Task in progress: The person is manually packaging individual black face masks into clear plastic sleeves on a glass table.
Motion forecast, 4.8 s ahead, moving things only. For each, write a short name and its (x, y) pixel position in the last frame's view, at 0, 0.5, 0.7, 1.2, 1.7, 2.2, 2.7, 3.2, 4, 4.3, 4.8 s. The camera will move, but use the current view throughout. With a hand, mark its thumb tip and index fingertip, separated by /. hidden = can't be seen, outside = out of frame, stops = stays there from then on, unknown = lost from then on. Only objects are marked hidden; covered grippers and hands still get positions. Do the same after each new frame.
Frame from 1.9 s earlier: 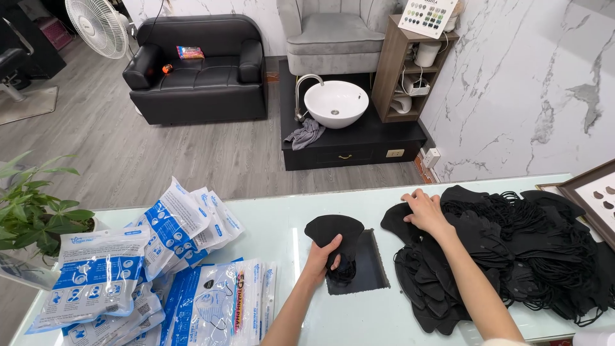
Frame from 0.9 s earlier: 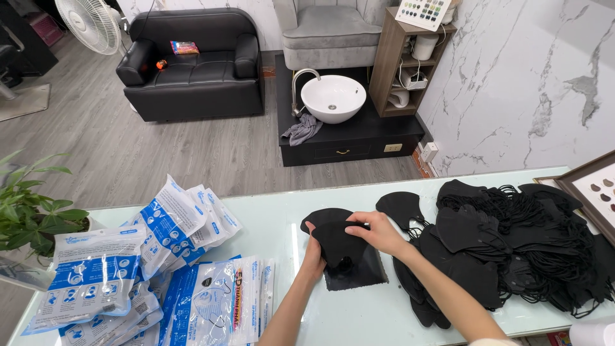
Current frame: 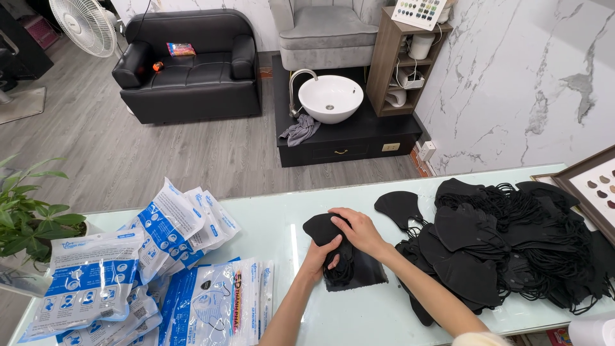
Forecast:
black face mask: (398, 207) (398, 207) (398, 207) (393, 208) (392, 206) (346, 233) (330, 231) (326, 232) hidden hidden hidden
left hand: (341, 236)/(335, 225) (341, 235)/(337, 226) (341, 235)/(338, 226) (341, 232)/(337, 237) (340, 230)/(336, 233) (308, 215)/(328, 218) (320, 221)/(335, 230) (341, 234)/(335, 227) (337, 232)/(334, 226) (337, 232)/(335, 227) (331, 226)/(335, 224)
right hand: (333, 217)/(328, 212) (391, 195)/(387, 182) (392, 204)/(396, 187) (392, 201)/(400, 192) (401, 193)/(401, 193) (355, 218)/(351, 211) (336, 216)/(337, 213) (331, 219)/(327, 212) (406, 210)/(406, 193) (404, 212)/(408, 198) (402, 199)/(401, 191)

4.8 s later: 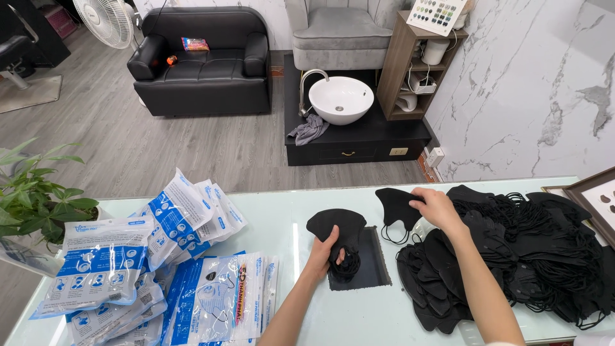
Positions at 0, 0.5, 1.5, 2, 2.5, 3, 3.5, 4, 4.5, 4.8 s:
black face mask: (399, 206) (343, 239) (336, 232) hidden hidden hidden hidden hidden hidden hidden
black face mask: hidden hidden (474, 231) (474, 231) (474, 231) (440, 218) (335, 237) (333, 226) hidden hidden
left hand: (337, 227)/(341, 226) (307, 217)/(335, 218) (351, 240)/(345, 227) (345, 236)/(339, 225) (345, 235)/(339, 225) (341, 231)/(339, 224) (308, 215)/(331, 218) (339, 230)/(340, 224) (343, 236)/(336, 225) (342, 236)/(335, 223)
right hand: (411, 204)/(410, 197) (354, 228)/(352, 228) (341, 223)/(337, 212) (435, 244)/(433, 221) (449, 253)/(453, 235) (466, 207)/(460, 205) (360, 221)/(354, 220) (354, 210)/(352, 208) (359, 221)/(357, 205) (422, 234)/(417, 215)

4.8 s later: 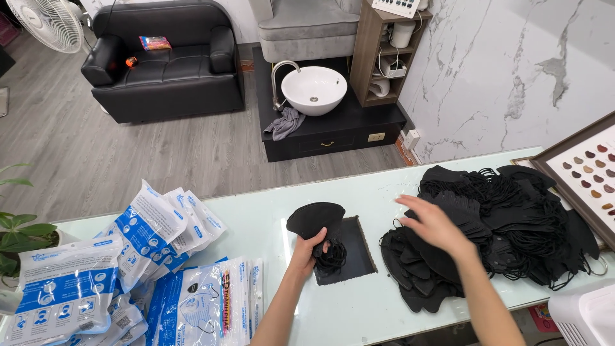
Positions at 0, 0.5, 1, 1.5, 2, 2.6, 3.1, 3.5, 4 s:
black face mask: (448, 210) (441, 209) (440, 208) (424, 197) (374, 202) (322, 234) (317, 224) hidden hidden
left hand: (325, 230)/(317, 217) (324, 230)/(317, 217) (325, 230)/(319, 217) (327, 231)/(320, 217) (328, 230)/(322, 219) (282, 222)/(319, 213) (322, 224)/(321, 218) (327, 230)/(320, 220) (327, 228)/(320, 218)
right hand: (402, 220)/(396, 202) (431, 228)/(434, 214) (430, 221)/(431, 216) (439, 187)/(435, 183) (403, 204)/(391, 191) (326, 213)/(323, 217) (320, 202)/(319, 195) (320, 202)/(315, 199) (423, 220)/(406, 211)

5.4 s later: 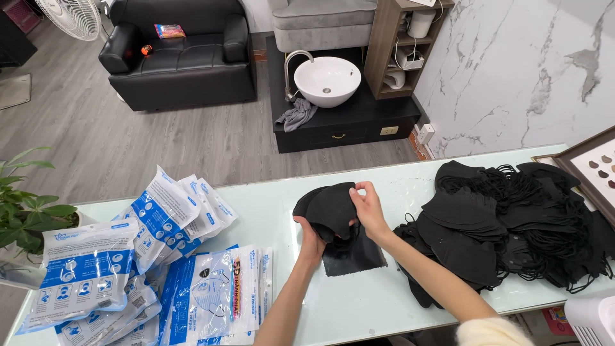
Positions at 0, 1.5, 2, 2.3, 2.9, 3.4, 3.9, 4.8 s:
black face mask: (457, 207) (457, 207) (456, 210) (455, 207) (382, 187) (331, 208) (323, 208) hidden
left hand: (293, 215)/(325, 203) (331, 218)/(321, 207) (333, 222)/(321, 210) (333, 222)/(322, 209) (332, 218)/(326, 208) (295, 209)/(323, 205) (335, 219)/(328, 210) (337, 224)/(328, 209)
right hand: (353, 190)/(352, 190) (377, 208)/(367, 203) (450, 202)/(431, 206) (441, 202)/(437, 201) (409, 176)/(411, 170) (352, 200)/(354, 201) (345, 206)/(350, 208) (363, 197)/(358, 186)

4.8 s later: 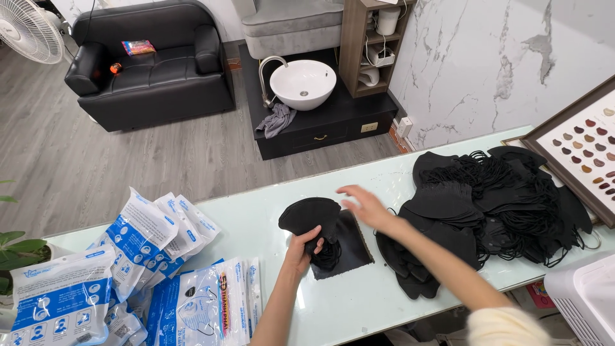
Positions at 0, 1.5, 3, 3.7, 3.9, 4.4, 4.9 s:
stack of black face masks: (311, 220) (312, 218) (308, 219) (302, 217) stops
black face mask: (438, 202) (384, 183) (308, 217) hidden hidden hidden hidden
left hand: (321, 228)/(311, 214) (321, 223)/(310, 211) (314, 218)/(316, 214) (305, 218)/(315, 215) (303, 218)/(313, 213) (310, 222)/(307, 211) (310, 221)/(308, 210)
right hand: (342, 199)/(336, 188) (401, 172)/(401, 164) (315, 218)/(326, 194) (326, 245)/(327, 217) (375, 221)/(360, 211) (434, 201)/(411, 199) (427, 191)/(422, 187)

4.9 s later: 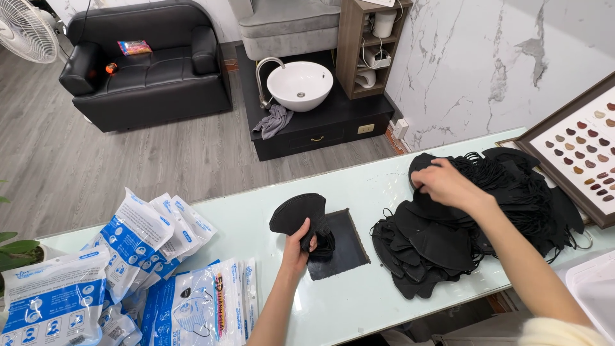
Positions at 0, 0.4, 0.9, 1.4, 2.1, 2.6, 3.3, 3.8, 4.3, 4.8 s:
stack of black face masks: (300, 217) (300, 215) (300, 219) (306, 219) stops
black face mask: (435, 198) (350, 202) (307, 219) (305, 217) hidden hidden hidden hidden hidden hidden
left hand: (309, 221)/(307, 210) (296, 216)/(309, 211) (267, 219)/(302, 206) (324, 231)/(323, 222) (326, 233)/(320, 221) (323, 232)/(316, 218) (323, 232)/(315, 218) (324, 232)/(316, 219) (325, 229)/(321, 229) (324, 228)/(321, 229)
right hand: (425, 192)/(421, 188) (366, 192)/(367, 185) (327, 209)/(331, 209) (322, 210)/(331, 192) (362, 191)/(357, 191) (423, 204)/(412, 201) (425, 208)/(412, 207) (420, 213)/(413, 209) (424, 193)/(421, 199) (434, 173)/(431, 176)

